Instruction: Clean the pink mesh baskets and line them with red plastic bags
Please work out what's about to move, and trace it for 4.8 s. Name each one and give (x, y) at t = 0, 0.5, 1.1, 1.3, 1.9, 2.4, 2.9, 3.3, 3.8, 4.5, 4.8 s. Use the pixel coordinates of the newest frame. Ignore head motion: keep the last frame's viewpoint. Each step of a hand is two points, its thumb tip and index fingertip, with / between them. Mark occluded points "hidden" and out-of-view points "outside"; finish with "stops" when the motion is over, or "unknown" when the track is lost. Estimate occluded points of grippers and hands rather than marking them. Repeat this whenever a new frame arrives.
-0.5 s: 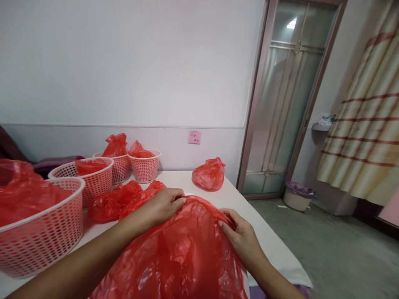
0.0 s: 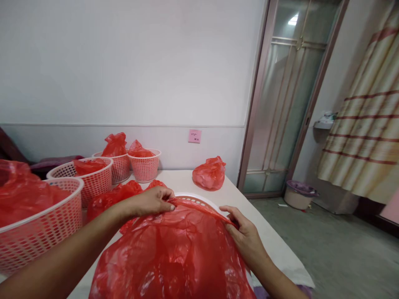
pink mesh basket: (181, 252) (182, 251) (182, 250) (183, 250) (185, 246) (184, 247) (183, 245) (183, 246) (185, 245) (195, 239) (194, 241)
red plastic bag: (175, 252) (175, 252) (180, 250) (181, 248) (186, 245) (187, 245) (188, 244) (188, 244) (190, 243) (200, 236) (198, 236)
left hand: (178, 210)/(170, 208) (165, 213)/(170, 206) (163, 196)/(154, 202) (167, 194)/(154, 203) (169, 190)/(162, 199) (166, 186)/(161, 199) (165, 183)/(158, 197) (165, 188)/(158, 196) unknown
right hand: (224, 221)/(219, 212) (225, 220)/(220, 211) (224, 219)/(220, 209) (222, 215)/(219, 212) (221, 202)/(224, 210) (218, 199)/(218, 203) (216, 196)/(216, 200) (216, 199)/(214, 199) (214, 199)/(213, 195) (220, 200)/(218, 200) (216, 199)/(215, 200)

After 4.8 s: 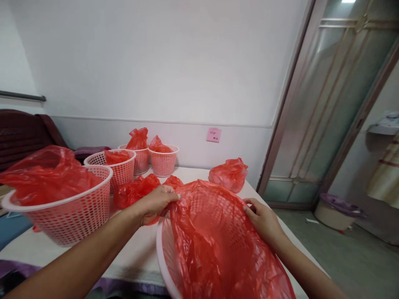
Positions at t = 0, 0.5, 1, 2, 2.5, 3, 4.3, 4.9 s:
pink mesh basket: (217, 245) (217, 246) (215, 246) (214, 242) (215, 238) (210, 237) stops
red plastic bag: (224, 243) (222, 244) (219, 243) (227, 240) (229, 236) (220, 227) (212, 216) (212, 216)
left hand: (184, 198)/(177, 199) (168, 205)/(167, 206) (169, 207)/(160, 211) (196, 207)/(189, 206) unknown
right hand: (244, 205)/(240, 205) (244, 205)/(240, 205) (243, 205)/(239, 205) (241, 202)/(239, 205) (240, 201)/(243, 209) (247, 199)/(247, 198) (239, 217)/(242, 227) (240, 222)/(238, 229)

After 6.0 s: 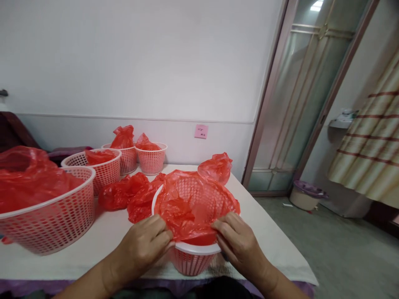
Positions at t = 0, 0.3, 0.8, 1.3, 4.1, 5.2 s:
pink mesh basket: (194, 225) (194, 225) (194, 222) (193, 221) (199, 240) (197, 233)
red plastic bag: (196, 208) (195, 210) (196, 208) (195, 209) (202, 240) (197, 232)
left hand: (170, 237)/(170, 240) (159, 243)/(167, 243) (164, 234)/(164, 239) (168, 223)/(167, 224) (160, 245)/(168, 249) (152, 216)/(146, 211)
right hand: (219, 232)/(212, 230) (219, 238)/(212, 236) (218, 240)/(211, 235) (228, 252)/(216, 250) (197, 209)/(190, 212) (184, 197)/(182, 202)

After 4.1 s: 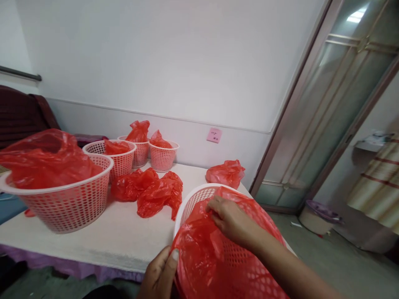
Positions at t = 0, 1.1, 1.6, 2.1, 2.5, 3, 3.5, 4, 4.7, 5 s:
pink mesh basket: (226, 249) (219, 241) (216, 241) (215, 241) (216, 243) (215, 238) (215, 240) (217, 240) (215, 232) (215, 232)
red plastic bag: (224, 249) (218, 240) (214, 241) (214, 241) (214, 242) (213, 236) (213, 240) (216, 240) (215, 231) (216, 231)
left hand: (183, 247)/(188, 252) (174, 215)/(166, 208) (179, 214)/(181, 214) (177, 222)/(183, 222) (204, 210)/(194, 198) (191, 187)/(183, 194) (191, 187)/(184, 198) (195, 202)/(188, 197) (183, 192)/(180, 199) (183, 194)/(181, 200)
right hand: (215, 215)/(208, 216) (203, 201)/(201, 205) (211, 195)/(205, 180) (217, 193)/(212, 190) (208, 193)/(205, 182) (205, 196)/(202, 186) (198, 223)/(200, 226) (201, 220)/(201, 223) (223, 188)/(220, 182) (229, 185)/(225, 184)

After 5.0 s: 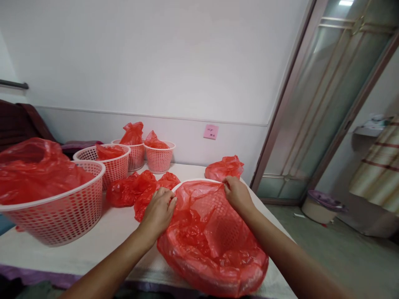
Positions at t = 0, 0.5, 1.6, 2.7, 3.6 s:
pink mesh basket: (214, 236) (212, 244) (211, 238) (200, 228) (211, 226)
red plastic bag: (214, 235) (211, 241) (213, 229) (199, 217) (211, 213)
left hand: (177, 197)/(175, 204) (171, 194)/(165, 204) (161, 200)/(165, 210) (161, 209)/(164, 205) (183, 223)/(187, 221)
right hand: (226, 184)/(223, 183) (212, 213)/(211, 216) (215, 273)/(202, 274) (256, 248)/(249, 234) (246, 241)/(243, 245)

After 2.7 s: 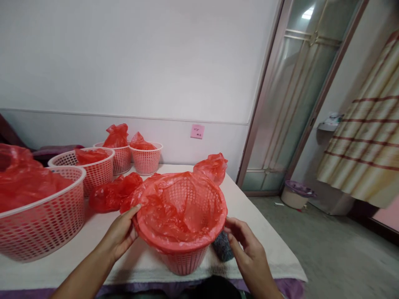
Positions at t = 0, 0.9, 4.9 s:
pink mesh basket: (181, 221) (191, 218) (187, 222)
red plastic bag: (181, 211) (191, 207) (184, 220)
left hand: (144, 208)/(148, 204) (166, 218)/(168, 216) unknown
right hand: (229, 232)/(224, 221) (221, 227)/(220, 231) (167, 186)/(160, 188)

